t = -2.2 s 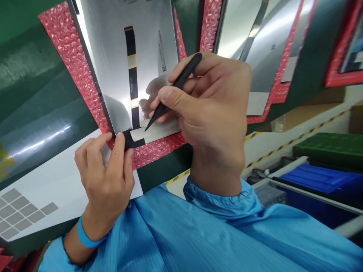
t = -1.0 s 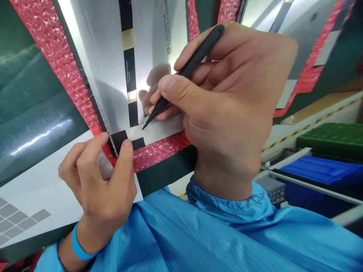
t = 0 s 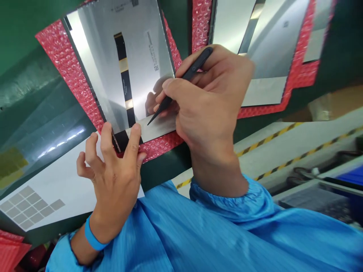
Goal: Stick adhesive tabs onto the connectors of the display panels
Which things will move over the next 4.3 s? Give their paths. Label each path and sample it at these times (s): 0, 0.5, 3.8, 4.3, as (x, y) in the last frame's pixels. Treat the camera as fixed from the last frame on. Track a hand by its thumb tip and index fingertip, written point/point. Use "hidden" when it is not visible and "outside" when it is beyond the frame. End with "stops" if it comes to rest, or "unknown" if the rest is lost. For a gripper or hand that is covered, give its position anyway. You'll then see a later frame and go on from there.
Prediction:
black tweezers: (180, 85) (176, 86) (160, 10) outside
left hand: (136, 153)/(137, 129) (130, 159)/(127, 137) unknown
right hand: (161, 87)/(179, 83) (160, 84)/(176, 74) (136, 17)/(147, 30) outside

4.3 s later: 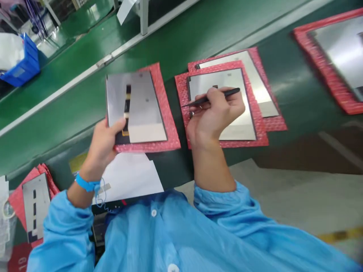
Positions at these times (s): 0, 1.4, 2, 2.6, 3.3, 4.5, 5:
black tweezers: (211, 97) (104, 148) (102, 148) (103, 148) (140, 134) (162, 140) (163, 139)
display panel on red bubble wrap: (136, 107) (150, 133) stops
yellow adhesive tab: hidden hidden (103, 160) (103, 160) (134, 149) (152, 156) (156, 158)
left hand: (129, 115)/(127, 114) (89, 178)/(94, 172) (100, 167)/(101, 157) (100, 166)/(102, 156) (100, 164)/(98, 154) (147, 170)/(147, 157) (148, 169)/(153, 157)
right hand: (211, 87)/(216, 95) (96, 150)/(103, 147) (94, 150)/(104, 147) (96, 150)/(104, 148) (130, 134)/(143, 132) (154, 138)/(163, 141) (156, 139)/(163, 142)

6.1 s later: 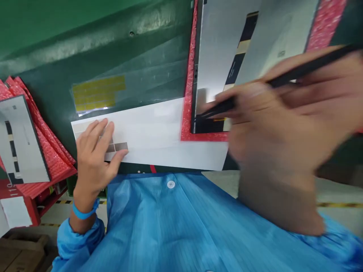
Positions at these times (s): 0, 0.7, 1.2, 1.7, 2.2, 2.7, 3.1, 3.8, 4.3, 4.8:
black tweezers: (278, 82) (136, 126) (142, 131) outside outside outside outside outside stops
grey adhesive tab: (121, 147) (121, 147) (118, 153) (253, 90) (247, 107) (242, 109) (244, 108) (241, 109) stops
left hand: (128, 149)/(119, 124) (128, 153)/(118, 129) (124, 151)/(117, 127) (151, 132)/(161, 107) (215, 124)/(227, 106) (217, 127)/(234, 106) (220, 126)/(237, 107) (222, 128)/(239, 105) (216, 126)/(229, 109) (218, 130)/(234, 112)
right hand: (226, 88)/(263, 87) (118, 132)/(138, 126) (129, 131)/(146, 129) outside (323, 42)/(361, 44) (310, 52)/outside (311, 50)/(356, 55) (304, 51)/(348, 57) (306, 49)/(351, 57) (304, 51)/(349, 50)

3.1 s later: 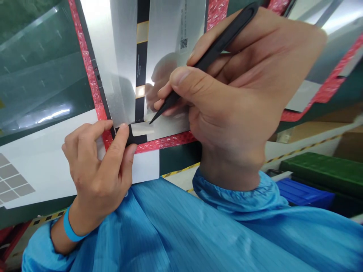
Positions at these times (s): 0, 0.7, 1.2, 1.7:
right hand: (165, 73)/(196, 84) (164, 70)/(191, 85) (165, 68)/(194, 86) (165, 70)/(190, 77)

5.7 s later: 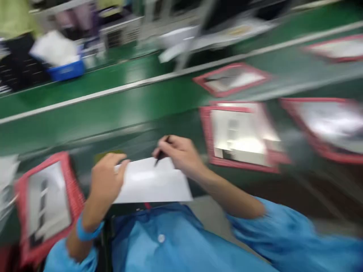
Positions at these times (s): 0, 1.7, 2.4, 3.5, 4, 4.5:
black tweezers: hidden (247, 157) (249, 162) (161, 147) (140, 143) (141, 141)
display panel on red bubble wrap: (233, 79) (227, 61) (184, 152) stops
left hand: (132, 161)/(134, 159) (233, 52)/(223, 59) (177, 171)/(162, 169) unknown

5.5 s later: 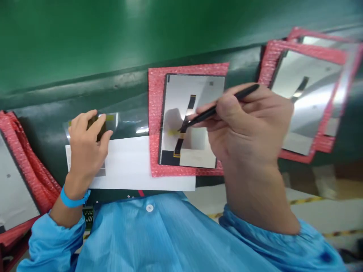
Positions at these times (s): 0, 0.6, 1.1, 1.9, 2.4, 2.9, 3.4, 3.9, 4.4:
black tweezers: (218, 109) (231, 138) (233, 137) (236, 141) (237, 143) (166, 146) (116, 145) stops
yellow adhesive tab: (174, 132) (188, 152) (192, 150) (189, 152) (180, 152) (169, 162) (155, 174) stops
left hand: (108, 131)/(109, 118) (173, 161)/(176, 148) (174, 161)/(176, 148) (177, 162)/(182, 151) (186, 173)/(187, 151) (111, 171)/(95, 150) (113, 171)/(97, 151) stops
right hand: (211, 99)/(220, 105) (219, 130)/(222, 136) (221, 128)/(221, 137) unknown

